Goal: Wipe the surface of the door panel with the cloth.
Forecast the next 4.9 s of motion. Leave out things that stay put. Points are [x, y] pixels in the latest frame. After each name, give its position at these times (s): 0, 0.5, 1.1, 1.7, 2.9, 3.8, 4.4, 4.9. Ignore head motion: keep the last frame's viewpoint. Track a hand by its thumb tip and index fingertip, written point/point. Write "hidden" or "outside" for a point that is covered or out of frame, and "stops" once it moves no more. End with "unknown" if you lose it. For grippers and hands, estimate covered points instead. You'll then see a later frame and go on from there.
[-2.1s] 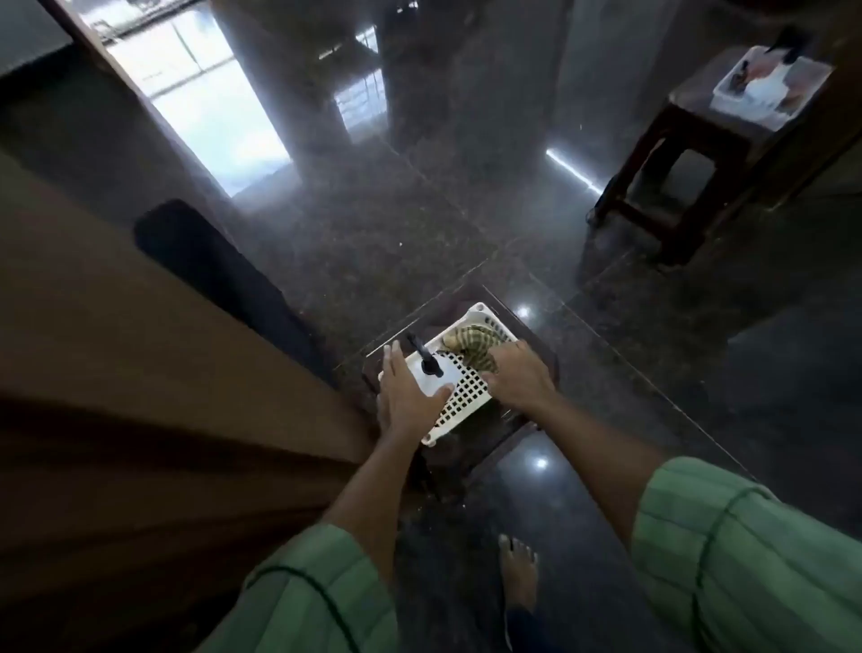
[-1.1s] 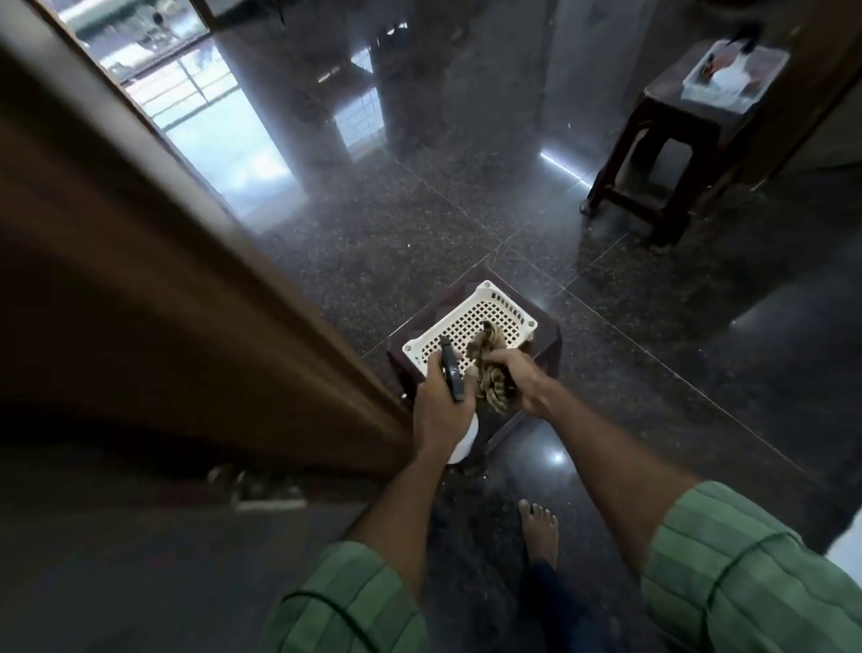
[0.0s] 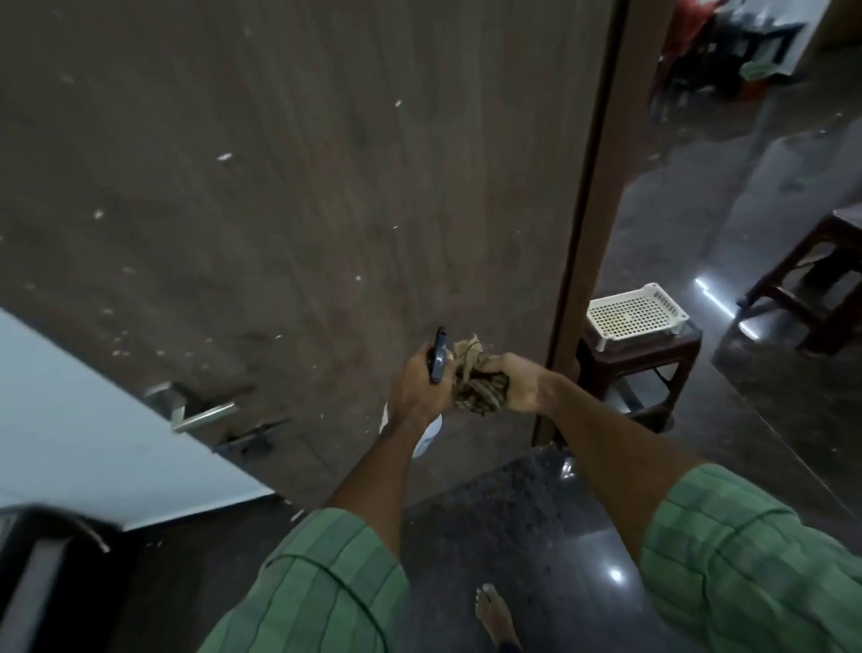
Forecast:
white spray bottle with black nozzle: [426, 411] [290, 478] [104, 442] outside hidden hidden hidden hidden
brown checked cloth: [475, 378] [376, 432] [203, 332] outside hidden hidden hidden hidden
left hand: [450, 353]/[447, 362] [306, 398]/[301, 429] [106, 347]/[108, 377] outside unknown
right hand: [479, 371]/[464, 377] [360, 425]/[374, 438] [211, 325]/[197, 319] outside unknown

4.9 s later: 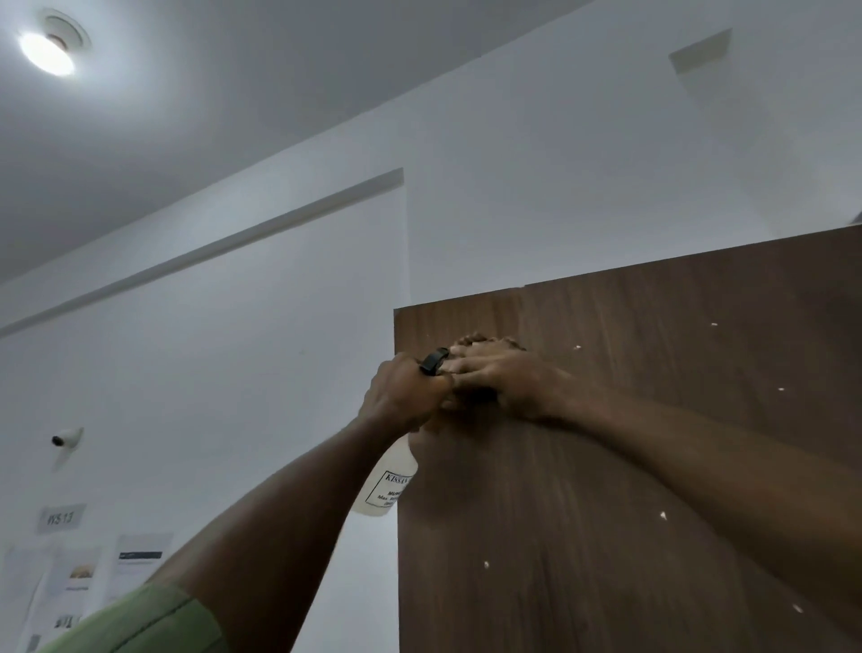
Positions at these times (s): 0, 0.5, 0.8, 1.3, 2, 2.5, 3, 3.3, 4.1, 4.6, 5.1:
white spray bottle with black nozzle: [396, 454] [399, 425] [475, 444] [508, 428] [544, 414] [605, 396] [662, 394] [686, 384] [725, 373] [781, 367] outside
brown checked cloth: [480, 364] [537, 290] [544, 317] [583, 284] [636, 269] [680, 273] [734, 244] [757, 257] [808, 251] outside outside
left hand: [441, 376]/[432, 393] [457, 360]/[448, 374] [525, 365]/[510, 383] [549, 352]/[537, 365] [593, 338]/[578, 349] [650, 319]/[635, 334] [733, 323]/[700, 335] [745, 309]/[721, 321] [784, 290]/[758, 303] [850, 282]/[819, 293] outside
right hand: [493, 382]/[445, 380] [569, 308]/[518, 297] [593, 331]/[530, 311] [614, 304]/[565, 272] [668, 293]/[611, 263] [714, 302]/[655, 267] [771, 254]/[718, 233] [769, 278]/[713, 281] [845, 286]/[776, 250] outside/[828, 320] outside

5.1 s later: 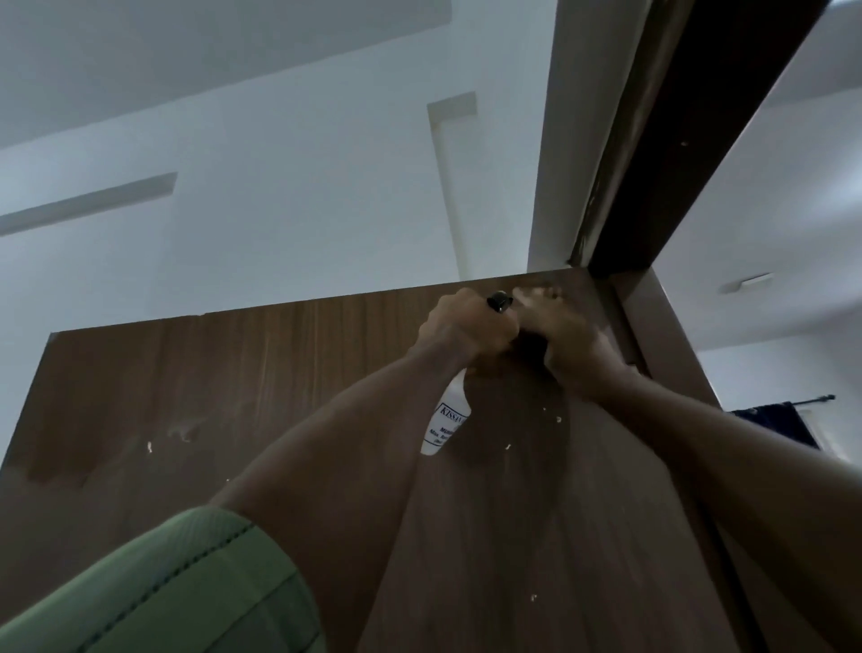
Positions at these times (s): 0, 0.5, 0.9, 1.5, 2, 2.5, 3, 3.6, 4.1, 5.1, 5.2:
white spray bottle with black nozzle: [455, 393] [502, 400] [520, 406] [499, 431] [483, 462] [476, 473] [447, 497] [371, 512] [325, 531] [241, 547] [230, 542]
brown checked cloth: [531, 318] [550, 281] [565, 287] [589, 349] [598, 424] [599, 438] [554, 413] [499, 398] [460, 468] [400, 379] [390, 386]
left hand: [508, 318]/[492, 325] [552, 331]/[536, 336] [568, 334]/[553, 341] [576, 366]/[546, 370] [561, 404]/[540, 409] [533, 401]/[512, 407] [504, 420]/[490, 428] [437, 425]/[418, 436] [409, 462]/[390, 479] [321, 448]/[299, 468] [305, 439]/[286, 463]
right hand: [557, 338]/[508, 309] [576, 308]/[541, 271] [594, 315]/[555, 267] [623, 379]/[574, 338] [629, 461]/[576, 410] [632, 479]/[579, 430] [583, 439]/[530, 399] [520, 440]/[479, 388] [467, 499]/[422, 454] [417, 406]/[377, 366] [402, 423]/[369, 374]

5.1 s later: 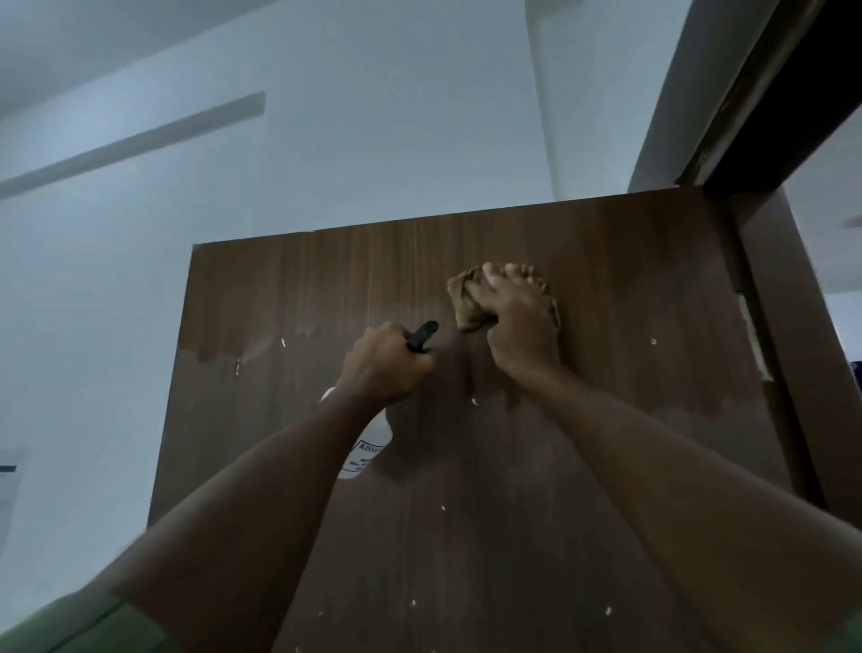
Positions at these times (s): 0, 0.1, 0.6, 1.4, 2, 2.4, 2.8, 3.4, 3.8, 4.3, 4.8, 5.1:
white spray bottle with black nozzle: [370, 423] [362, 418] [304, 436] [225, 452] [191, 448] [156, 453] [129, 465] [73, 475] [43, 473] [39, 474] [23, 545] [29, 557]
brown checked cloth: [498, 296] [489, 303] [428, 360] [382, 304] [339, 322] [316, 325] [295, 326] [235, 404] [213, 387] [203, 385] [199, 386] [195, 398]
left hand: [431, 352]/[413, 367] [418, 342]/[402, 361] [376, 357]/[351, 378] [299, 385]/[275, 399] [261, 373]/[237, 393] [231, 383]/[202, 402] [210, 394]/[176, 411] [156, 397]/[122, 417] [124, 397]/[87, 416] [112, 398]/[74, 419] [115, 478]/[75, 493] [110, 482]/[78, 501]
right hand: [514, 322]/[477, 284] [500, 336]/[470, 290] [440, 386]/[410, 344] [393, 332]/[366, 285] [360, 350]/[317, 307] [330, 345]/[292, 311] [309, 344]/[273, 320] [222, 438]/[199, 418] [203, 417]/[186, 394] [202, 409]/[180, 394] [219, 394]/[195, 374] [186, 427]/[186, 386]

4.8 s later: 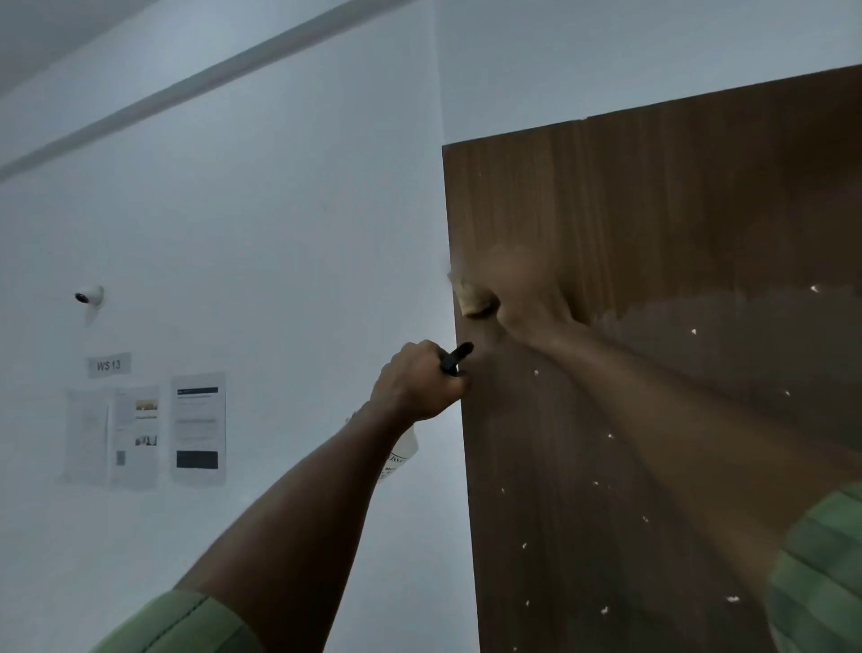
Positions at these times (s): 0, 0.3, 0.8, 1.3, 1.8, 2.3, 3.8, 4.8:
white spray bottle with black nozzle: [404, 432] [407, 443] [426, 416] [464, 411] [497, 418] [529, 420] [658, 380] [729, 377]
brown checked cloth: [490, 289] [491, 301] [503, 345] [543, 359] [571, 380] [604, 365] [762, 289] [846, 362]
left hand: [456, 375]/[439, 387] [450, 378]/[436, 394] [466, 336]/[452, 363] [509, 337]/[492, 353] [549, 339]/[531, 356] [582, 340]/[563, 359] [745, 295]/[692, 318] [798, 295]/[764, 311]
right hand: [516, 296]/[482, 279] [488, 330]/[476, 291] [502, 369]/[472, 341] [530, 390]/[519, 370] [582, 400]/[550, 390] [624, 372]/[595, 367] [779, 314]/[739, 281] outside/[823, 355]

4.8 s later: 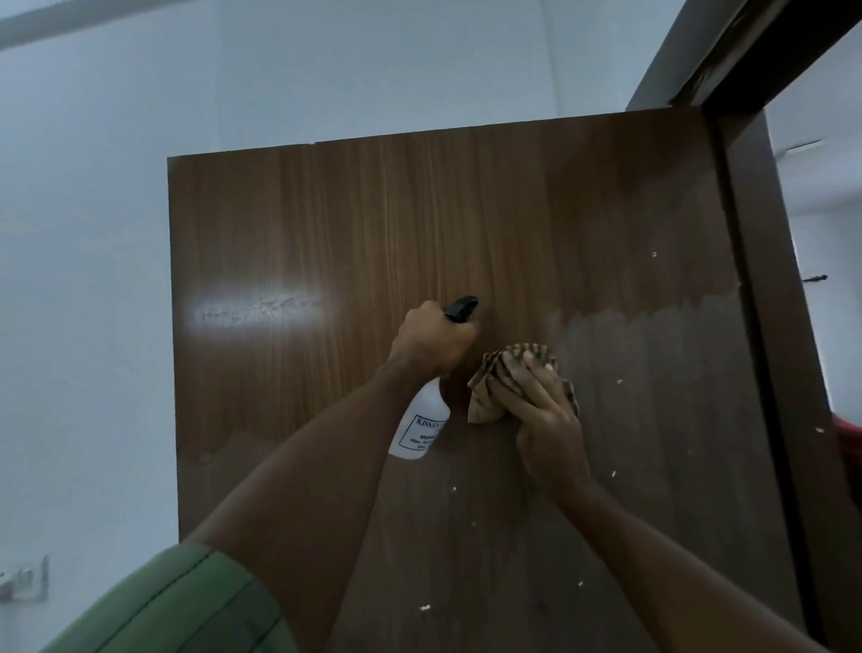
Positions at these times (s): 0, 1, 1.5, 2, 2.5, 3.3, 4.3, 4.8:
white spray bottle with black nozzle: [424, 399] [507, 367] [545, 369] [560, 358] [605, 371] [639, 445] [661, 515] [638, 517]
brown checked cloth: [515, 381] [602, 293] [639, 286] [658, 312] [687, 333] [709, 394] [725, 377] [705, 390]
left hand: [475, 322]/[458, 336] [571, 294]/[544, 312] [612, 300]/[582, 314] [607, 290]/[597, 305] [664, 304]/[645, 319] [688, 370]/[674, 388] [689, 432]/[691, 457] [660, 431]/[665, 456]
right hand: [527, 399]/[497, 375] [613, 305]/[589, 288] [649, 305]/[621, 281] [669, 325]/[641, 304] [700, 345]/[672, 324] [715, 411]/[692, 385] [736, 393]/[708, 375] [713, 414]/[685, 386]

